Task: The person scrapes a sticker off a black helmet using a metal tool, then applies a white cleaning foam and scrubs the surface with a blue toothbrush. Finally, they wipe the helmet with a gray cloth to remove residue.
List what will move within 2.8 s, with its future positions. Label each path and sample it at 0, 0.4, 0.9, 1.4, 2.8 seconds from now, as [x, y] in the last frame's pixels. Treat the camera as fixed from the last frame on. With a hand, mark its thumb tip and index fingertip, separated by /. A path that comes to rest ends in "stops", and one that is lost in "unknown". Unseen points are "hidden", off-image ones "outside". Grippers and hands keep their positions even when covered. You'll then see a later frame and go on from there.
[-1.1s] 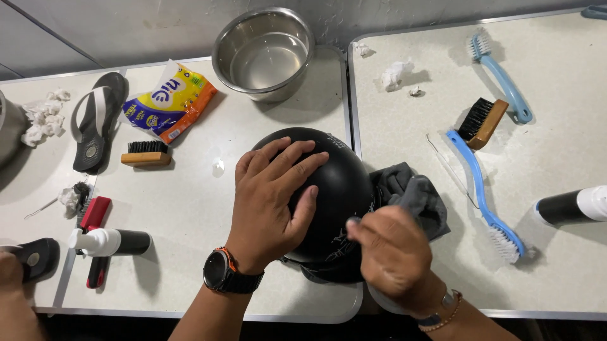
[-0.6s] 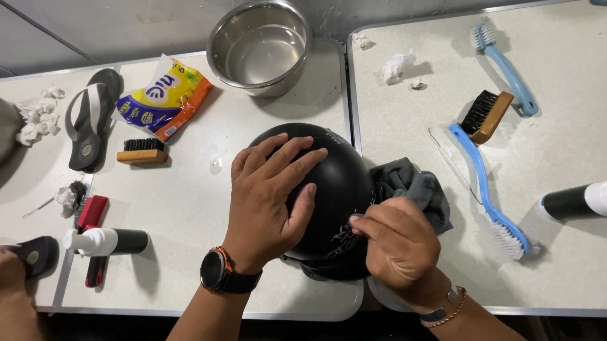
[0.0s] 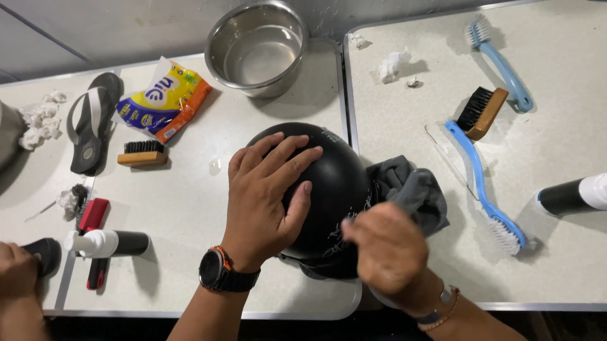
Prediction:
small metal scraping tool: [348, 221] [346, 221] [342, 224] [384, 196] [340, 230]
right hand: [361, 227]/[347, 221] [358, 226]/[344, 226] [355, 220]/[343, 224] [389, 199]/[383, 191] [364, 233]/[340, 228]

